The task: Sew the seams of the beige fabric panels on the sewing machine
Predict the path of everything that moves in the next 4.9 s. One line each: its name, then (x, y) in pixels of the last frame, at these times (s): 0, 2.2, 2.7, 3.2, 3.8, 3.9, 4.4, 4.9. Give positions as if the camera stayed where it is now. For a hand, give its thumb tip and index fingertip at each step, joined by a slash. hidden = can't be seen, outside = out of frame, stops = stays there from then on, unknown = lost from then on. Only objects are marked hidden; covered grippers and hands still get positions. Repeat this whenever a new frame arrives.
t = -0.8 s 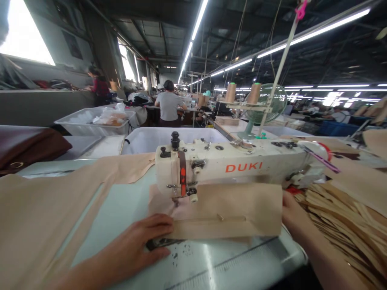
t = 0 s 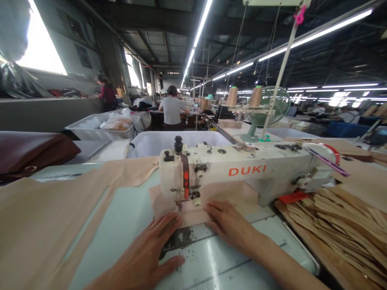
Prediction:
purple thread snips: (328, 162) hidden (306, 158) hidden hidden hidden hidden hidden

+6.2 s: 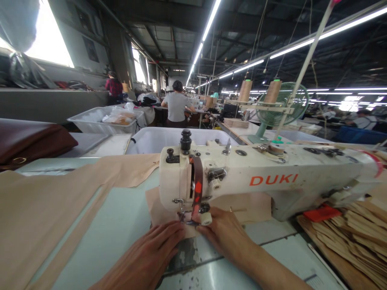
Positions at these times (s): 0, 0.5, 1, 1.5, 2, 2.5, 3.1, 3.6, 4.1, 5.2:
beige fabric panel with zipper: (224, 207) (223, 206) (222, 203) (222, 203) (215, 208) (227, 207) (237, 231) (235, 281) outside outside
purple thread snips: hidden hidden hidden hidden hidden outside (374, 174) stops
right hand: (199, 227)/(195, 224) (199, 225)/(198, 226) (198, 223)/(201, 225) (199, 220)/(201, 224) (213, 244)/(210, 227) outside (227, 247)/(230, 249) (206, 282)/(190, 260) outside unknown

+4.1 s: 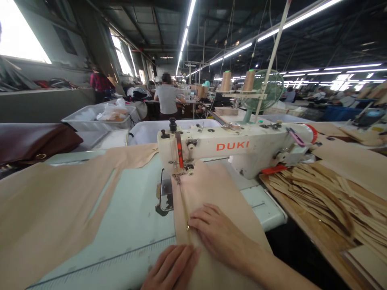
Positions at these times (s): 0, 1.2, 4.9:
beige fabric panel with zipper: (215, 217) (215, 221) (209, 194)
left hand: (177, 268)/(196, 254) (199, 232)/(192, 250) (180, 216)/(184, 189)

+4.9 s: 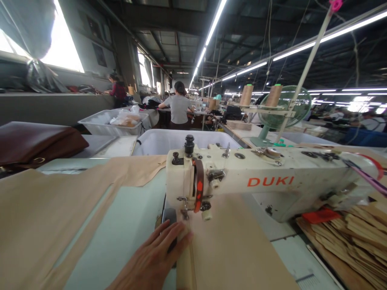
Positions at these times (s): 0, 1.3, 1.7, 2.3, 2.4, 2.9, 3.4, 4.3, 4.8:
beige fabric panel with zipper: (230, 250) (225, 248) (226, 240) (224, 236) (223, 239) (226, 250) (225, 257) (223, 230) (218, 222)
left hand: (185, 283)/(194, 235) (173, 274)/(192, 243) (174, 257)/(192, 240) (176, 281)/(196, 247) outside/(198, 254) outside/(196, 259) outside/(190, 258) outside/(197, 249) (174, 279)/(188, 230)

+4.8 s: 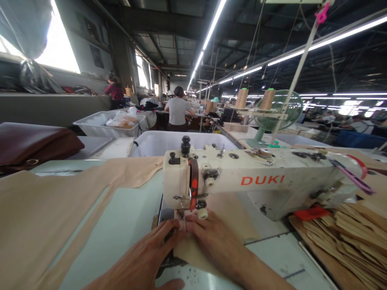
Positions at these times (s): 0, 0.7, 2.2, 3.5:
beige fabric panel with zipper: (215, 222) (214, 217) (232, 278) (236, 254)
left hand: (171, 278)/(185, 230) (177, 264)/(187, 225) (178, 257)/(185, 230) (176, 263)/(185, 224)
right hand: (194, 236)/(183, 228) (193, 228)/(182, 221) (198, 230)/(193, 217) (193, 232)/(186, 213)

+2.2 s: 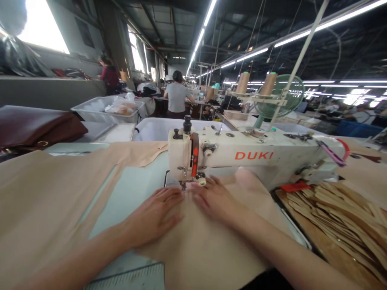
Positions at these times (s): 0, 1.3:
beige fabric panel with zipper: (224, 230) (228, 215)

